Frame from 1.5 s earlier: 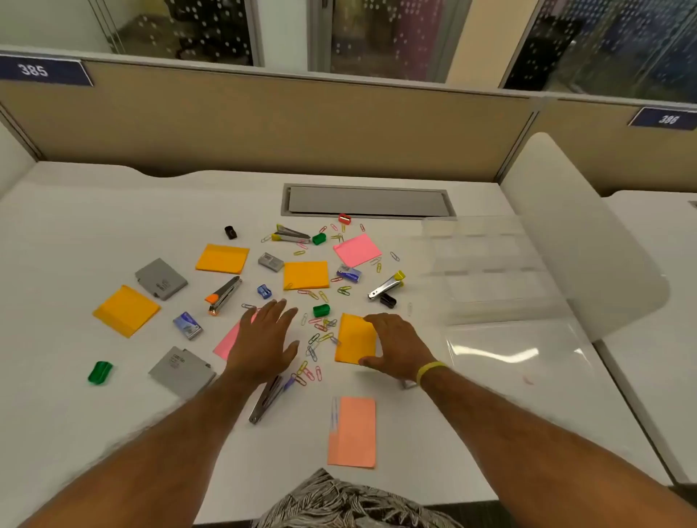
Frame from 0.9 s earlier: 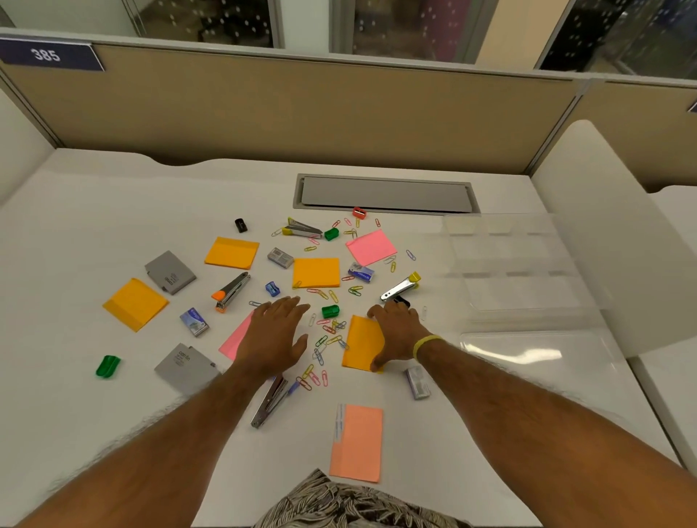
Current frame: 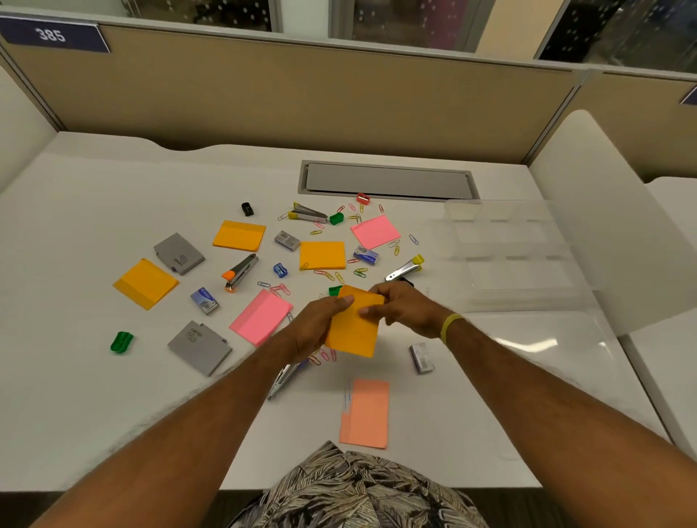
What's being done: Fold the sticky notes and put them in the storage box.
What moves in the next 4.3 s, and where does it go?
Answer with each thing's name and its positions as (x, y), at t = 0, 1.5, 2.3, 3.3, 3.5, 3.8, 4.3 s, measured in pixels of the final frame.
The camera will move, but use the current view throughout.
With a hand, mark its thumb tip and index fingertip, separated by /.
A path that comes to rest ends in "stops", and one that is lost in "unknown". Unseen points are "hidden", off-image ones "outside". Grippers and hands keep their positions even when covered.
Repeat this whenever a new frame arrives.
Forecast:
orange sticky note pad: (355, 321) (265, 357) (208, 369) (188, 352) (183, 352) hidden hidden
salmon sticky note pad: (366, 413) (293, 351) (211, 335) (187, 320) (167, 327) hidden hidden
pink sticky note pad: (261, 317) (261, 317) (267, 316) (233, 290) (205, 308) (203, 306) (215, 292)
left hand: (350, 303)/(354, 302) (262, 309)/(302, 328) (202, 308)/(228, 316) (176, 292)/(202, 295) (156, 287)/(196, 292) (196, 297)/(207, 296) (210, 280)/(225, 276)
right hand: (357, 313)/(361, 308) (290, 336)/(299, 319) (264, 318)/(298, 296) (237, 266)/(234, 266) (206, 283)/(214, 281) (196, 286)/(209, 279) (307, 255)/(304, 254)

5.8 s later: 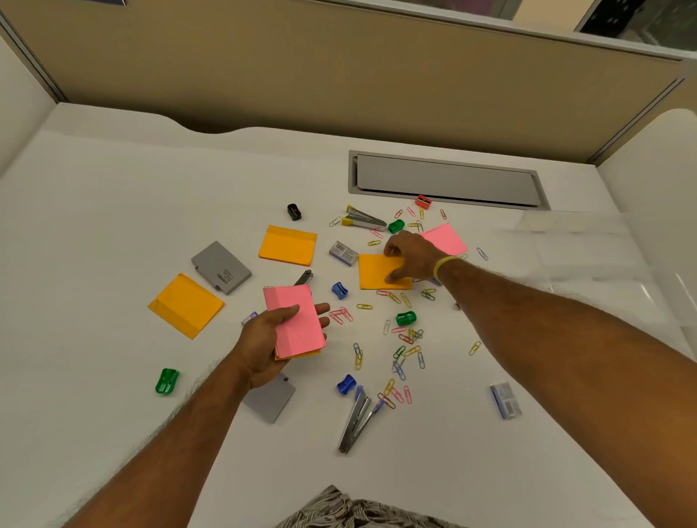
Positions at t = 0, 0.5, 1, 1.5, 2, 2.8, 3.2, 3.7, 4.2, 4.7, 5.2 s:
pink sticky note pad: (295, 320) (302, 316) (332, 322) hidden hidden hidden hidden hidden hidden hidden hidden
orange sticky note pad: (382, 272) (387, 270) (387, 332) (380, 341) (432, 332) (548, 283) (554, 236) (526, 247) (533, 246) (541, 250) (541, 250)
left hand: (297, 307)/(301, 298) (305, 304)/(309, 294) (327, 285)/(351, 295) (364, 292)/(386, 301) (429, 307)/(412, 305) (486, 280)/(486, 266) (499, 274)/(502, 264) (476, 270)/(476, 259) (456, 268)/(452, 257) (428, 306)/(398, 266) (414, 287)/(383, 250)
right hand: (386, 279)/(388, 254) (386, 275)/(388, 250) (367, 304)/(355, 302) (353, 313)/(347, 279) (445, 318)/(437, 310) (574, 282)/(576, 275) (579, 239)/(579, 236) (561, 245)/(564, 240) (567, 256)/(563, 241) (459, 298)/(475, 257) (448, 253)/(464, 231)

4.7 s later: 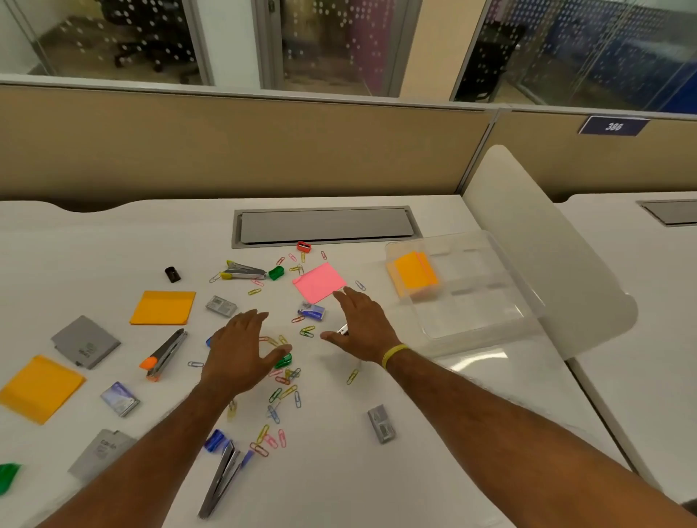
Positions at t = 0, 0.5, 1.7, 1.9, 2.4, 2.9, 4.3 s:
pink sticky note pad: (319, 283) (319, 283) (270, 290) (212, 328) (83, 355) (56, 367) hidden
orange sticky note pad: (163, 307) (163, 307) (163, 307) (163, 307) (163, 307) (158, 309) outside
left hand: (289, 344)/(264, 311) (273, 328)/(251, 297) (249, 309)/(251, 303) (200, 313)/(215, 305) (30, 327)/(94, 321) outside/(69, 333) outside
right hand: (321, 331)/(337, 290) (318, 290)/(334, 267) (274, 302)/(276, 292) (218, 342)/(218, 332) (163, 312)/(176, 304) (170, 318)/(181, 286) outside

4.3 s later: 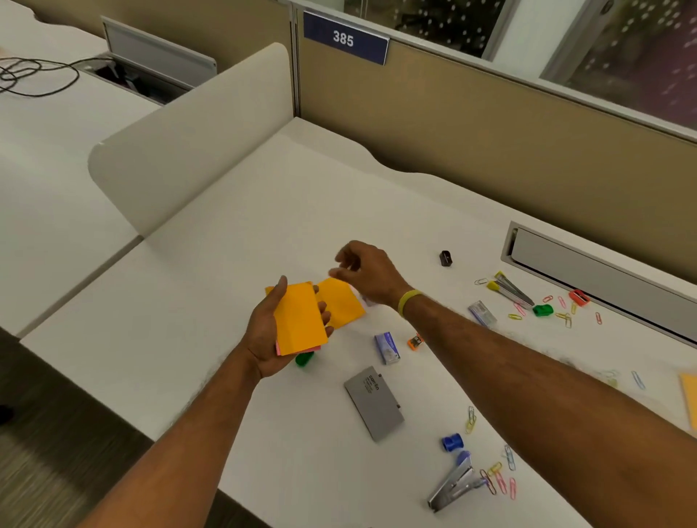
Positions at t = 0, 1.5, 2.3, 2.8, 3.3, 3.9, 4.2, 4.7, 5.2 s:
orange sticky note pad: (341, 302) (337, 335) (498, 405) (594, 431) outside outside outside outside outside
left hand: (281, 281)/(315, 290) (310, 300)/(349, 308) (518, 383)/(530, 369) (622, 420)/(641, 404) outside/(686, 404) outside outside outside outside
right hand: (336, 278)/(343, 267) (346, 347)/(362, 350) (500, 460)/(511, 424) (658, 455)/(634, 435) outside outside outside outside outside

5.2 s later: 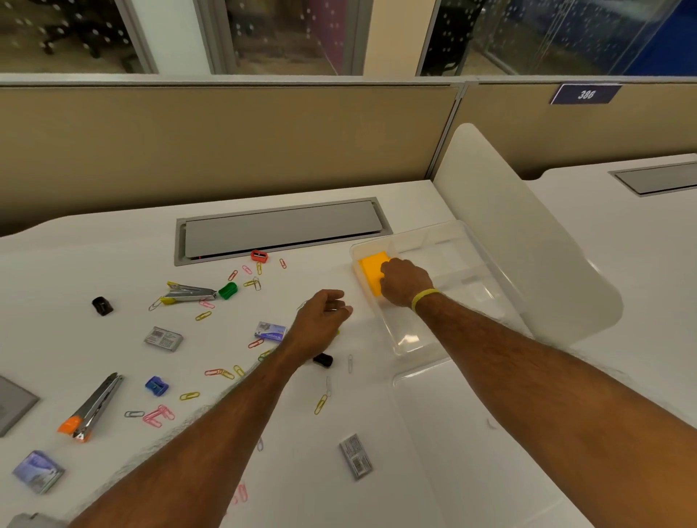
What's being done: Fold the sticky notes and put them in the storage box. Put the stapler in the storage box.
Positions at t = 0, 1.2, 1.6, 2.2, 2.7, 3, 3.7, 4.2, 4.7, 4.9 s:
blue-tipped metal stapler: outside outside outside (198, 511) (202, 461) (193, 442) (173, 427) (169, 464) (90, 498) (61, 494)
yellow-tipped metal stapler: (321, 337) (321, 337) (321, 337) (321, 337) (321, 337) (319, 340) (288, 341) (171, 449) (93, 491) (66, 493)
left hand: (346, 307)/(340, 294) (206, 516)/(181, 436) (185, 512)/(166, 453) outside/(184, 496) (185, 469)/(180, 440) (173, 439)/(184, 436) (157, 400)/(179, 417) (112, 435)/(154, 426) (23, 478)/(72, 471) outside/(44, 472)
right hand: (385, 278)/(388, 274) (265, 477)/(292, 397) (255, 493)/(278, 416) (244, 486)/(247, 439) (291, 392)/(303, 373) (312, 335)/(341, 333) (274, 327)/(283, 325) (113, 458)/(129, 437) (95, 433)/(96, 418) (97, 415)/(74, 391)

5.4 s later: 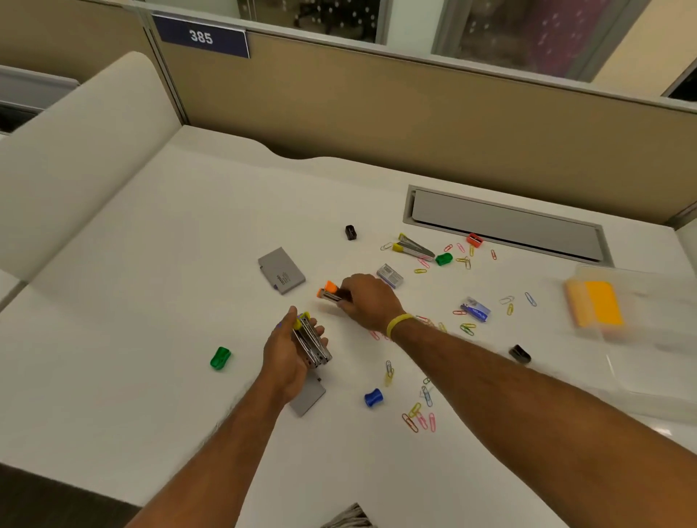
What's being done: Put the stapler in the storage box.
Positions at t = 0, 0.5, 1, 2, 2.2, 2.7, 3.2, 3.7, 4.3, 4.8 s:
blue-tipped metal stapler: (307, 344) (335, 342) (343, 333) (345, 307) (351, 303) (388, 313) (442, 350) (547, 374) (663, 325) (671, 293)
yellow-tipped metal stapler: (314, 340) (344, 342) (353, 333) (354, 305) (360, 302) hidden hidden hidden hidden hidden
orange-tipped metal stapler: (333, 292) (349, 317) (357, 323) (357, 301) (364, 298) (401, 307) (452, 343) (555, 366) (666, 326) (669, 292)
yellow-tipped metal stapler: (413, 247) (413, 247) (413, 247) (404, 241) (408, 230) (415, 301) (471, 344) (583, 378) outside (691, 295)
left hand: (299, 311)/(313, 317) (333, 309)/(338, 312) (361, 312)/(357, 308) (360, 291)/(351, 285) (367, 287)/(355, 280) (407, 299)/(395, 285) (458, 343)/(434, 319) (566, 366)/(561, 351) (683, 321)/(691, 326) (684, 292)/(669, 299)
right hand: (339, 299)/(345, 295) (347, 319)/(348, 320) (374, 318)/(371, 313) (408, 241)/(413, 240) (404, 238)/(410, 239) (415, 289)/(405, 279) (472, 350)/(468, 325) (570, 383)/(576, 354) (666, 339)/(682, 315) (685, 291)/(671, 291)

